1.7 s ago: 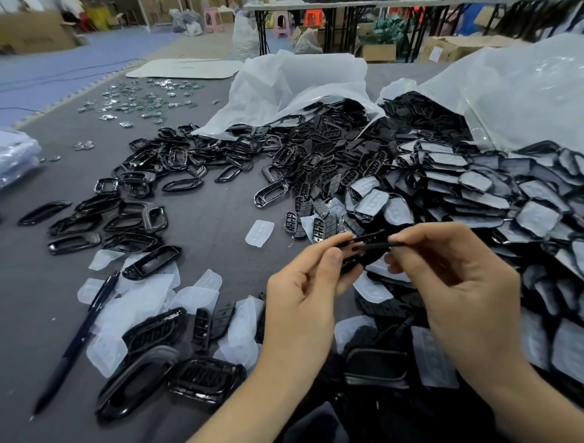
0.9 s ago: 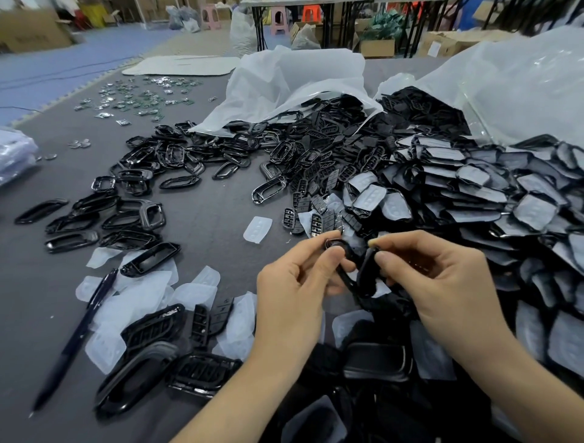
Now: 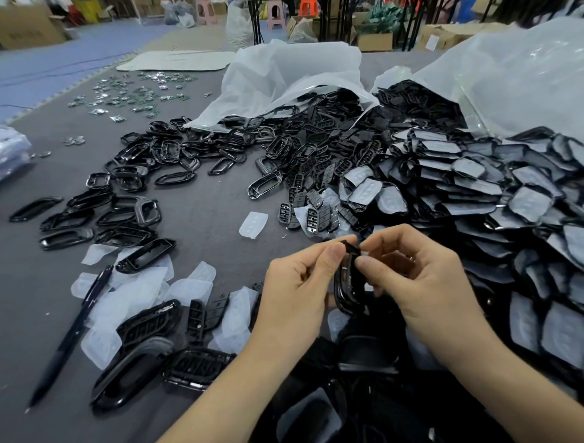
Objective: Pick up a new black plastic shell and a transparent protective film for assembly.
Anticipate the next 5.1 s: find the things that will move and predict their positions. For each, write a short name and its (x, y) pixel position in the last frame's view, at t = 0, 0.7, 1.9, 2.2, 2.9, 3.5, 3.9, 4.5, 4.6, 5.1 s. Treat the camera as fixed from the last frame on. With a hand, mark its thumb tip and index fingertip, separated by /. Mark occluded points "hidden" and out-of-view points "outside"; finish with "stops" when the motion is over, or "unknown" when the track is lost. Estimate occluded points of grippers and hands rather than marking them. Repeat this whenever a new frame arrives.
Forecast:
glossy black key fob shell: (349, 279) (349, 282) (338, 259) (265, 230) (320, 257) (320, 256) (329, 256) (353, 256) (357, 259) (364, 263)
black button insert: (353, 277) (355, 282) (341, 259) (266, 229) (321, 256) (321, 255) (331, 255) hidden hidden hidden
translucent protective film: (366, 277) (366, 277) (366, 277) (363, 276) (381, 228) (373, 234) (355, 279) (365, 279) (370, 280) (360, 284)
left hand: (343, 248)/(362, 240) (344, 245)/(350, 275) (337, 255)/(350, 238) (263, 225)/(265, 212) (320, 250)/(325, 230) (321, 250)/(325, 227) (334, 251)/(342, 234) (351, 259)/(359, 223) (356, 265)/(369, 225) (350, 260)/(368, 234)
right hand: (351, 261)/(360, 255) (353, 260)/(364, 258) (366, 246)/(375, 252) (362, 268)/(367, 259) (384, 235)/(379, 230) (383, 244)/(375, 232) (362, 261)/(353, 255) (375, 248)/(377, 251) (378, 245)/(386, 255) (362, 263)/(389, 249)

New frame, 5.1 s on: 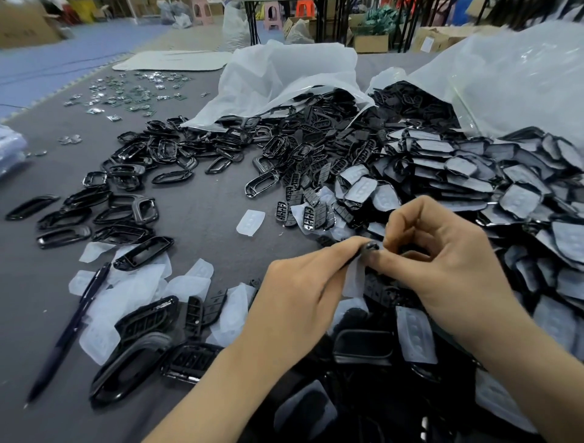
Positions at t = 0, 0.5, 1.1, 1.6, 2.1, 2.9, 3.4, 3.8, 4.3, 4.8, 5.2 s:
glossy black key fob shell: (360, 258) (372, 278) (363, 281) (364, 268) (361, 273) (365, 256) (356, 257) (357, 261) (375, 256) (361, 247) (360, 247)
translucent protective film: (355, 277) (366, 271) (371, 272) (366, 269) (368, 275) (368, 257) (358, 257) (358, 260) (379, 251) hidden hidden
left hand: (346, 256)/(363, 230) (382, 267)/(395, 250) (369, 265)/(360, 256) (352, 255)/(365, 256) (358, 263)/(373, 258) (360, 253)/(364, 246) (341, 244)/(353, 254) (357, 268)/(358, 257) (368, 273)/(380, 246) (349, 243)/(374, 238) (344, 239)/(377, 243)
right hand: (357, 258)/(383, 244) (381, 263)/(373, 249) (370, 264)/(355, 255) (363, 252)/(372, 250) (364, 257)/(376, 259) (383, 244)/(377, 247) (373, 240)/(368, 244) (364, 247)/(367, 241) (387, 244)/(376, 241) (386, 234)/(373, 237) (381, 233)/(374, 236)

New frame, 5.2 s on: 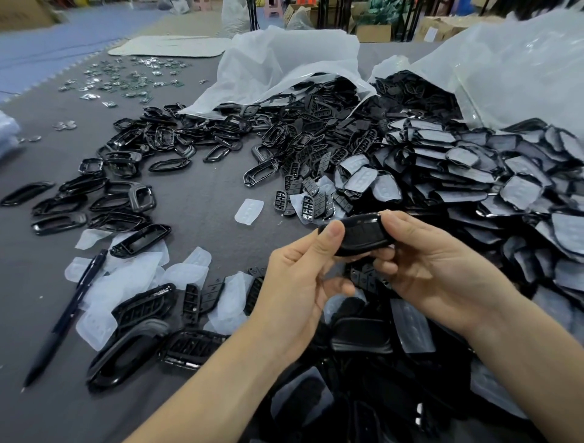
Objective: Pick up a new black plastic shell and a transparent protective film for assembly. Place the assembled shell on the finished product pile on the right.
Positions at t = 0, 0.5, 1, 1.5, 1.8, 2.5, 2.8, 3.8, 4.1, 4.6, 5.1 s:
glossy black key fob shell: (360, 235) (359, 236) (365, 238) (452, 309) (477, 301) hidden hidden hidden hidden hidden hidden
black button insert: (361, 235) (361, 237) (368, 237) (455, 307) (478, 298) hidden hidden hidden hidden hidden hidden
glossy black key fob shell: (261, 173) (261, 173) (261, 173) (261, 173) (261, 173) (261, 173) (254, 175) (261, 171) (316, 161) (350, 203) (331, 227)
black button insert: (280, 201) (280, 201) (280, 201) (280, 201) (280, 201) (280, 201) hidden hidden (280, 200) (358, 229) (344, 243)
translucent protective film: (249, 211) (249, 211) (249, 211) (249, 211) (249, 211) (262, 229) hidden hidden hidden (235, 293) (235, 293)
left hand: (344, 226)/(377, 231) (345, 231)/(359, 231) (354, 239)/(375, 243) (472, 306)/(442, 250) (432, 309)/(456, 293) (249, 231)/(267, 215) (254, 230)/(266, 219) (279, 198)/(272, 197) (275, 202)/(267, 201) (357, 241)/(350, 255) (317, 217)/(328, 203)
right hand: (381, 221)/(374, 224) (387, 223)/(365, 226) (388, 222)/(359, 226) (507, 295)/(459, 306) (506, 310)/(512, 303) (509, 182)/(514, 201) (275, 175)/(260, 176) (281, 160)/(274, 152) (333, 171)/(329, 175) (364, 230)/(352, 230) (348, 236)/(341, 251)

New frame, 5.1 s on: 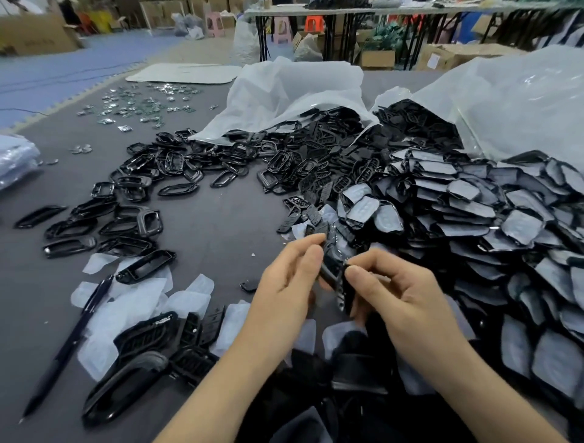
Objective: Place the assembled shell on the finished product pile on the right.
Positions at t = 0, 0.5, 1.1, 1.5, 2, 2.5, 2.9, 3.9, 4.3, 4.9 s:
glossy black key fob shell: (332, 260) (317, 251) (304, 238) (310, 242) (335, 236) (338, 232) (344, 236) (357, 257) (361, 271) (346, 278)
black button insert: (344, 279) (360, 266) (361, 250) (358, 247) (401, 229) (407, 230) (409, 228) (368, 251) (365, 265) (352, 272)
left hand: (319, 249)/(329, 234) (303, 243)/(306, 235) (283, 235)/(286, 252) (290, 235)/(295, 256) (305, 242)/(314, 255) (311, 244)/(305, 252) (326, 254)/(301, 277) (369, 274)/(365, 298) (339, 285)/(358, 256) (333, 260)/(338, 274)
right hand: (349, 272)/(341, 285) (365, 259)/(358, 256) (376, 245)/(371, 249) (377, 251)/(371, 235) (394, 253)/(401, 243) (401, 244)/(385, 238) (405, 240)/(391, 232) (349, 265)/(367, 264) (351, 267)/(372, 249) (348, 295)/(345, 257)

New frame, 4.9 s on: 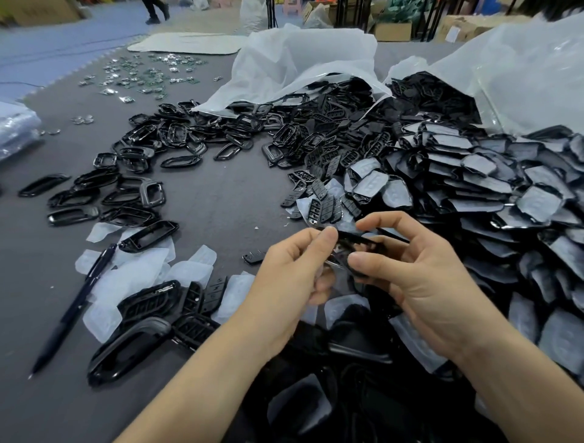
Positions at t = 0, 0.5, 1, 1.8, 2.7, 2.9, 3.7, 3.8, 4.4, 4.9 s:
glossy black key fob shell: (351, 251) (353, 262) (350, 248) (354, 248) (328, 220) (344, 230) (311, 240) (312, 241) (314, 240) (322, 248)
black button insert: (358, 245) (354, 262) (352, 248) (353, 248) (332, 221) (347, 232) (313, 240) (314, 241) (315, 241) (323, 248)
translucent protective film: hidden hidden hidden hidden hidden hidden (392, 224) (393, 226) (390, 232) (376, 228)
left hand: (339, 232)/(343, 248) (343, 237)/(348, 268) (344, 243)/(342, 254) (337, 238)/(347, 255) (328, 221)/(339, 241) (345, 232)/(363, 238) (312, 231)/(318, 223) (314, 231)/(307, 226) (317, 229)/(319, 223) (324, 233)/(334, 231)
right hand: (353, 268)/(351, 230) (351, 265)/(350, 252) (365, 265)/(357, 244) (370, 245)/(365, 248) (333, 261)/(328, 250) (307, 296)/(304, 277) (403, 213)/(404, 196) (404, 216)/(409, 200) (383, 237)/(381, 223) (368, 251)/(356, 214)

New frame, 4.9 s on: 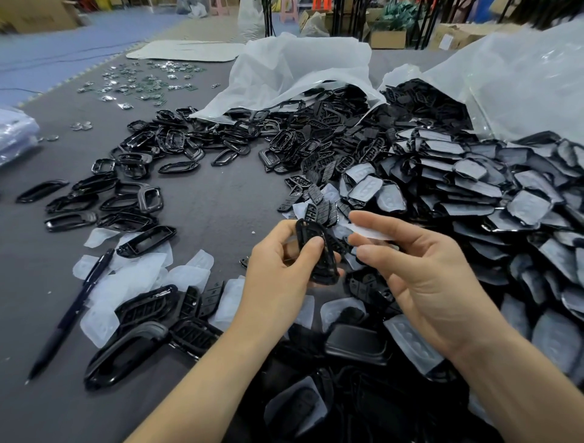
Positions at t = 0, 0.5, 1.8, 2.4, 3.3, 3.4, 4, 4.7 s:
glossy black key fob shell: (318, 251) (328, 257) (336, 258) (339, 264) (344, 266) (342, 267) (344, 267) (347, 261)
black button insert: (318, 251) (330, 257) hidden hidden hidden hidden hidden hidden
translucent protective film: (370, 232) (380, 243) (345, 270) (348, 276) (346, 266) (345, 267) (347, 269) (348, 263)
left hand: (320, 237)/(329, 235) (333, 249)/(337, 240) (350, 249)/(348, 239) (356, 262)/(356, 255) (337, 251)/(353, 253) (337, 252)/(353, 255) (340, 252)/(357, 254) (340, 244)/(349, 255)
right hand: (361, 254)/(350, 218) (372, 234)/(364, 230) (341, 251)/(364, 256) (353, 263)/(351, 251) (360, 257)/(361, 250) (358, 258)/(357, 252) (357, 251)/(353, 257) (357, 241)/(357, 246)

